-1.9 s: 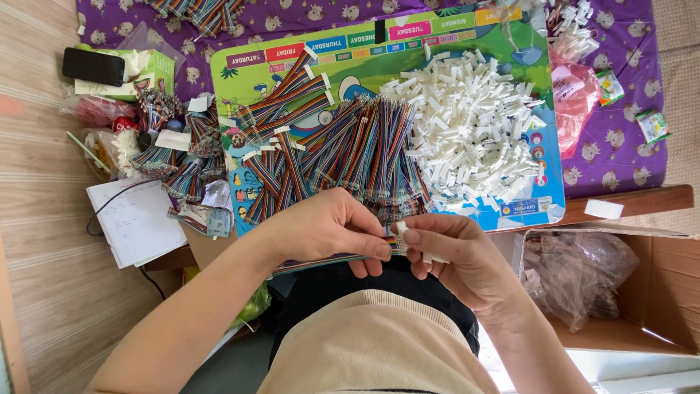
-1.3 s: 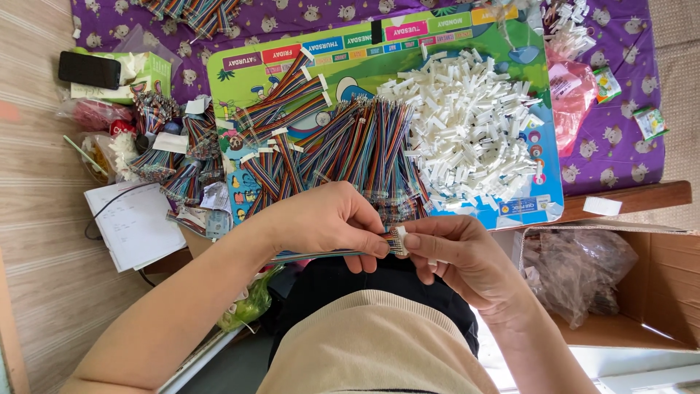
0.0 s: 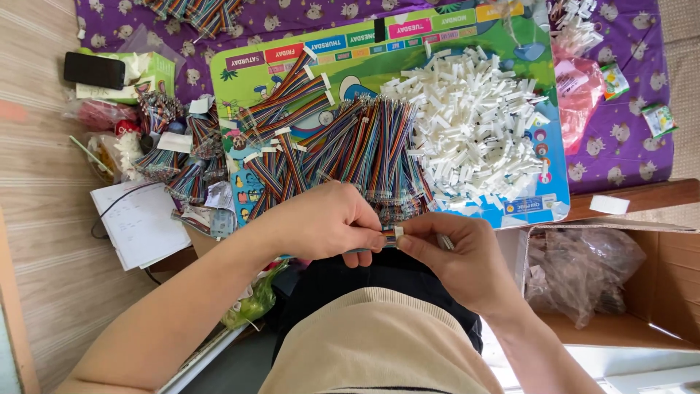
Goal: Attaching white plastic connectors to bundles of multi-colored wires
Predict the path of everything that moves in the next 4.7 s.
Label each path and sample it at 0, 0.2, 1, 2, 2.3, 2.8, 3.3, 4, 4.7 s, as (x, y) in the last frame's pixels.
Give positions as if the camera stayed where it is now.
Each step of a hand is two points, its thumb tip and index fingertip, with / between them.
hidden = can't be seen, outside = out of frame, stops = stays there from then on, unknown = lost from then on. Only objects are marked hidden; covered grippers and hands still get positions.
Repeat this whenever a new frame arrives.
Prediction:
multi-colored wire bundle: (334, 247) (382, 233) (301, 219) (286, 183) stops
white plastic connector: (398, 234) (403, 229) (336, 176) (301, 145) stops
multi-colored wire bundle: hidden hidden hidden (398, 141) (378, 175) (364, 223) (372, 252) (359, 233) (346, 248)
left hand: (378, 241)/(383, 259) (389, 238)/(387, 254) (335, 189)/(340, 203) (400, 198)/(409, 197) (394, 174)/(404, 178) (395, 171)/(404, 180) (414, 221)/(420, 222) (401, 203)/(406, 205) (393, 231)/(395, 236)
right hand: (403, 238)/(398, 232) (404, 235)/(404, 225) (394, 206)/(391, 204) (401, 205)/(397, 206) (390, 237)/(391, 244) (403, 239)/(391, 246) (417, 190)/(408, 195) (433, 177)/(411, 172) (408, 211)/(400, 177)

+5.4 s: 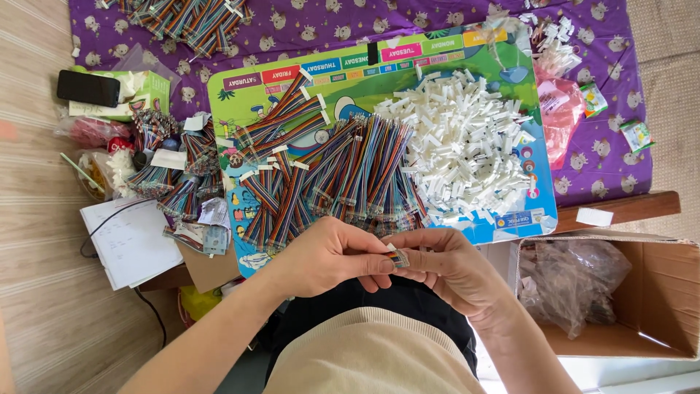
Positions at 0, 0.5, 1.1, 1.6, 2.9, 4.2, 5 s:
multi-colored wire bundle: (355, 257) (335, 268) (334, 267) (332, 268) (331, 267) (330, 270) (331, 277)
left hand: (394, 268)/(398, 270) (388, 265)/(390, 273) (385, 263)/(387, 270) (385, 265)/(388, 270) (383, 266)/(389, 274) (380, 266)/(389, 272) (380, 273)/(389, 279)
right hand: (397, 257)/(386, 238) (411, 251)/(399, 240) (409, 254)/(397, 242) (406, 257)/(396, 246) (404, 257)/(393, 244) (401, 259)/(390, 245) (398, 264)/(391, 251)

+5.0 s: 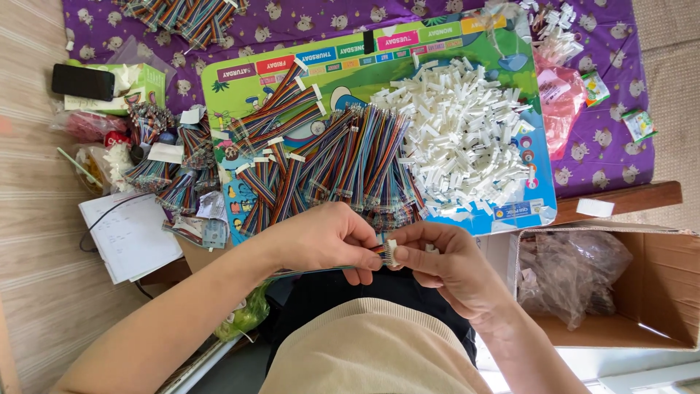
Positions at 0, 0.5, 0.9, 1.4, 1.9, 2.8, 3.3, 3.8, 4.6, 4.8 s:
multi-colored wire bundle: (328, 268) (327, 271) (367, 258) (371, 242) (355, 245) (353, 245) (308, 168) (292, 170) stops
white plastic connector: (392, 253) (388, 255) (386, 254) (389, 240) (378, 243) (368, 242) (332, 158) (331, 152) stops
left hand: (377, 264)/(387, 270) (378, 264)/(384, 272) (372, 261)/(358, 281) (376, 244)/(370, 266) (362, 251)/(357, 263) (365, 249)/(361, 256) (323, 173)/(315, 154) (348, 189)/(347, 178) (375, 198)/(367, 193) (379, 201)/(382, 193)
right hand: (396, 255)/(389, 243) (385, 257)/(384, 251) (387, 257)/(385, 256) (389, 245)/(387, 239) (381, 248)/(379, 242) (373, 243)/(374, 238) unknown

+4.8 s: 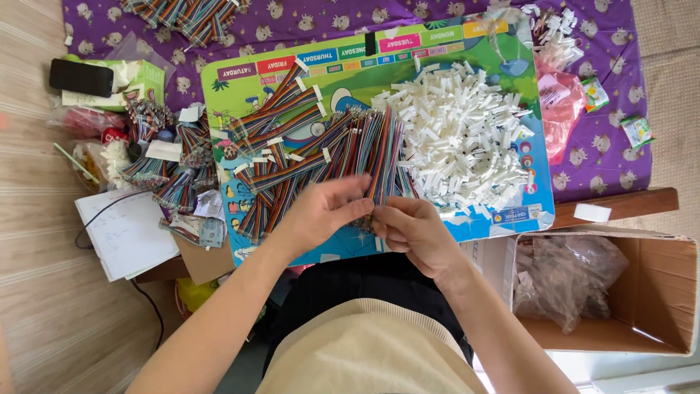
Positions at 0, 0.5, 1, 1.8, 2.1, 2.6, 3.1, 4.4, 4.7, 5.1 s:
multi-colored wire bundle: (383, 170) (360, 197) (374, 246) (368, 255) (363, 253) (360, 237) (358, 258) (358, 245) stops
white plastic connector: hidden hidden hidden hidden hidden (432, 228) (404, 232) (428, 237) (426, 237) (423, 233)
left hand: (375, 204)/(379, 196) (357, 145)/(372, 147) (407, 217)/(411, 223) (397, 227)/(402, 223) (399, 223)/(406, 220) (394, 208)/(399, 210) (394, 253)/(401, 255) (413, 249)/(410, 256) (410, 246)/(410, 255) (405, 243)/(407, 252)
right hand: (376, 208)/(370, 216) (374, 256)/(369, 265) (404, 186)/(397, 202) (412, 196)/(399, 203) (419, 189)/(394, 205) (422, 191)/(401, 181) (408, 234)/(404, 217) (432, 239)/(421, 224) (430, 240)/(420, 225) (425, 237)/(413, 224)

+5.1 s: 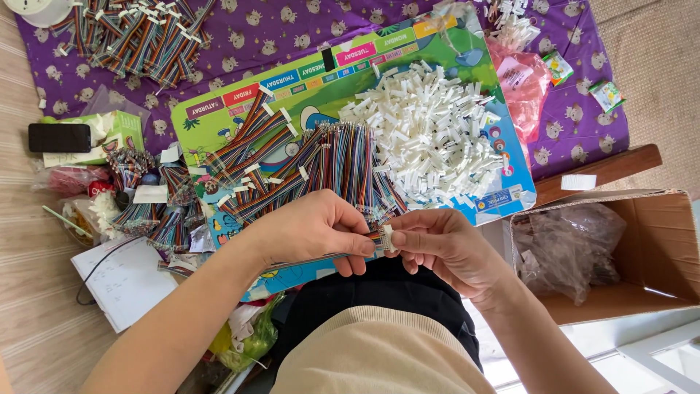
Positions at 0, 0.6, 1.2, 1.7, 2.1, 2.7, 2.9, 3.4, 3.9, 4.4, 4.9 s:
multi-colored wire bundle: (326, 256) (328, 255) (339, 259) (361, 242) (353, 242) (326, 247) (260, 228) stops
white plastic connector: (388, 238) (389, 239) (387, 234) (379, 237) (372, 240) (352, 228) (256, 180) (263, 179) stops
multi-colored wire bundle: hidden hidden hidden hidden hidden hidden hidden hidden (379, 170) (359, 185) (345, 193)
left hand: (373, 249)/(378, 258) (373, 250)/(379, 256) (375, 246)/(379, 262) (363, 245)/(363, 270) (360, 247)/(366, 266) (338, 229)/(341, 243) (270, 197)/(264, 188) (368, 205)/(359, 216) (376, 202)/(374, 222) (392, 217)/(392, 219) (375, 207)/(382, 200)
right hand: (395, 240)/(383, 228) (393, 242)/(387, 233) (387, 236)/(385, 232) (378, 243)/(376, 239) (374, 244)/(373, 238) (375, 228)/(372, 225) (367, 202)/(386, 201) (374, 209)/(383, 200) (386, 202)/(377, 206) (383, 235)/(382, 236) (380, 238)/(381, 245)

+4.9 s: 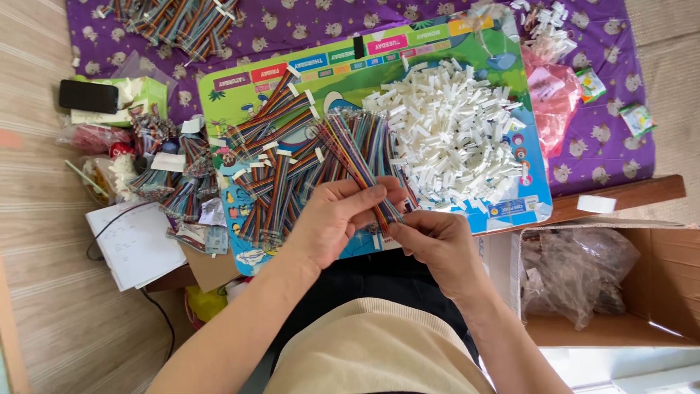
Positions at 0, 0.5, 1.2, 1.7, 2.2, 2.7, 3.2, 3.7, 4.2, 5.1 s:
multi-colored wire bundle: (361, 175) (360, 196) (370, 248) (362, 247) (347, 264) (340, 272) (329, 266) (328, 262) (322, 267) (323, 266)
white plastic connector: hidden hidden hidden hidden (398, 224) (402, 239) (402, 242) (396, 241) (398, 247) (396, 247)
left hand: (390, 191)/(398, 186) (345, 138)/(358, 134) (405, 222)/(408, 220) (396, 214)/(401, 214) (393, 246)/(397, 245) (392, 266)/(399, 266) (384, 261)/(389, 265) (382, 258)/(389, 259) (381, 262)/(387, 266) (381, 263)/(388, 266)
right hand: (390, 225)/(390, 233) (381, 247)/(379, 252) (407, 186)/(400, 212) (430, 209)/(407, 172) (403, 229)/(390, 209) (399, 248)/(389, 207) (412, 240)/(397, 228) (406, 242)/(393, 229) (410, 251)/(398, 236) (403, 250)/(393, 237)

